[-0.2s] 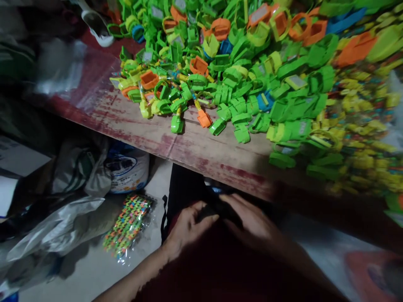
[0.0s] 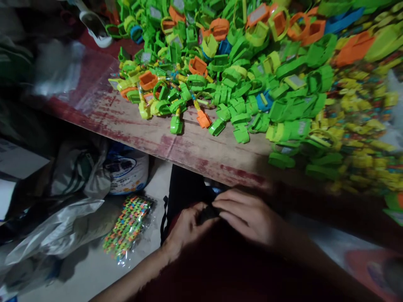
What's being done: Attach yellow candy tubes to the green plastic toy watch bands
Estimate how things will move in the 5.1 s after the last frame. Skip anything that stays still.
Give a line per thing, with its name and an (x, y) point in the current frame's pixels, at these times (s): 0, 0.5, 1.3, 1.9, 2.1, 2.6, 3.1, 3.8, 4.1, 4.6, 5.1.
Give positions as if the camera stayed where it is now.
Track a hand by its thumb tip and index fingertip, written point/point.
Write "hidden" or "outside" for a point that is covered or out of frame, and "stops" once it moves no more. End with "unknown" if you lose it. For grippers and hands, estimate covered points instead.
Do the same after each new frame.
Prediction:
left hand: (215, 219)/(211, 221) (210, 222)/(210, 222) (209, 216)/(201, 208) (211, 214)/(205, 205) (219, 224)/(212, 212) (218, 220)/(213, 214) (218, 218)/(211, 216) (218, 216)/(210, 213) (219, 218)/(211, 215) (218, 221)/(214, 218) (218, 222)/(214, 218)
right hand: (224, 214)/(212, 210) (217, 214)/(208, 218) (212, 226)/(207, 220) (217, 220)/(211, 217) (218, 219)/(213, 215) (221, 214)/(215, 215) (218, 214)/(217, 225) (219, 210)/(214, 216) (216, 217)/(210, 216) (218, 218)/(219, 217) (221, 217)/(220, 214)

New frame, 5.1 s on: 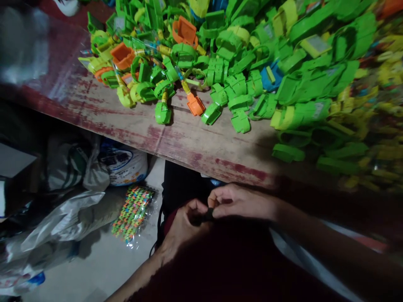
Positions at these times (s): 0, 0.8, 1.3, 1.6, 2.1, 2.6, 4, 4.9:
left hand: (211, 222)/(207, 217) (208, 215)/(208, 217) (205, 216)/(203, 221) (207, 215)/(205, 219) (208, 216)/(206, 221) (211, 214)/(211, 221) (217, 197)/(211, 203) (221, 216)/(213, 208)
right hand: (213, 218)/(212, 214) (209, 206)/(214, 214) (207, 213)/(207, 207) (207, 220)/(205, 213) (212, 223)/(208, 214) (220, 220)/(214, 212) (214, 206)/(212, 205) (223, 197)/(225, 205)

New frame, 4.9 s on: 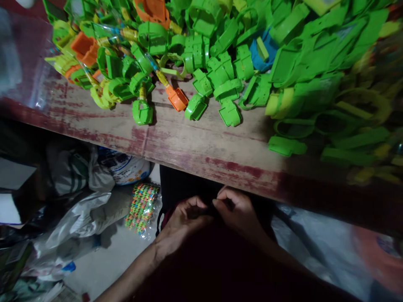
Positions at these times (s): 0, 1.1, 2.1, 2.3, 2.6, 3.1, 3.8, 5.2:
left hand: (213, 221)/(207, 211) (215, 230)/(209, 217) (222, 229)/(213, 219) (215, 216)/(212, 212) (219, 220)/(214, 214) (220, 218)/(210, 215) (210, 220)/(201, 214) (216, 224)/(208, 222)

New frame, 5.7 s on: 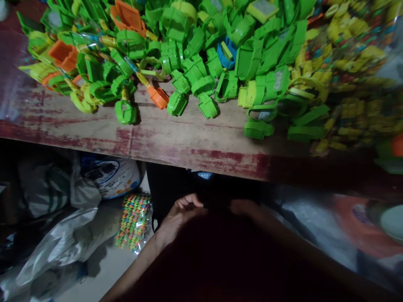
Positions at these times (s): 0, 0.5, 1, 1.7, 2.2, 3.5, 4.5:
left hand: (207, 209)/(199, 208) (205, 210)/(195, 209) (209, 210)/(198, 210) (214, 207)/(211, 198) (216, 202)/(221, 197) (224, 204)/(218, 203) (220, 216)/(222, 212)
right hand: (225, 209)/(235, 215) (213, 220)/(223, 220) (218, 213)/(228, 216) (224, 204)/(225, 209) (226, 197)/(226, 203) (235, 189)/(240, 202) (246, 202)/(253, 214)

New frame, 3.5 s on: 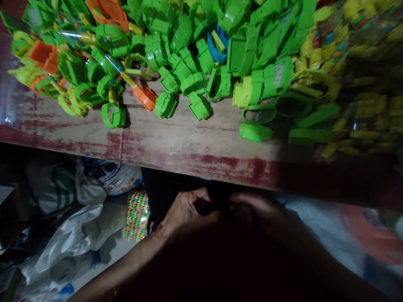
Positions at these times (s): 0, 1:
left hand: (217, 211)/(212, 210) (213, 224)/(216, 219)
right hand: (229, 197)/(235, 210) (241, 210)/(248, 223)

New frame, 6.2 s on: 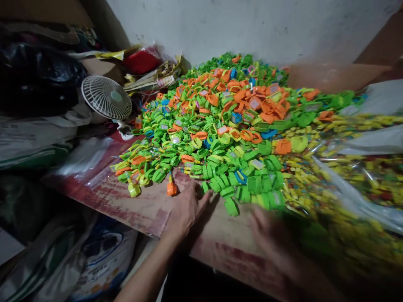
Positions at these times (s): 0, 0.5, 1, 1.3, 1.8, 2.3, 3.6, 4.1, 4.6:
green plastic toy watch band: (211, 198) (213, 208) (225, 226) (226, 219) (222, 226) (228, 232) (218, 234) (190, 193) hidden
yellow candy tube: hidden hidden hidden hidden (246, 232) (234, 225) (240, 229) (200, 187) hidden
left hand: (207, 191)/(200, 189) (215, 213)/(216, 213) (227, 228)/(226, 212) (225, 224)/(228, 218) (223, 222)/(227, 226) (224, 219)/(233, 238) (231, 226)/(223, 239) (198, 193)/(197, 192) (203, 190)/(202, 178)
right hand: (256, 211)/(246, 209) (226, 211)/(220, 204) (233, 228)/(229, 223) (234, 221)/(230, 221) (242, 219)/(237, 221) (239, 218)/(237, 224) (248, 239)/(240, 228) (253, 219)/(245, 219) (295, 225)/(287, 223)

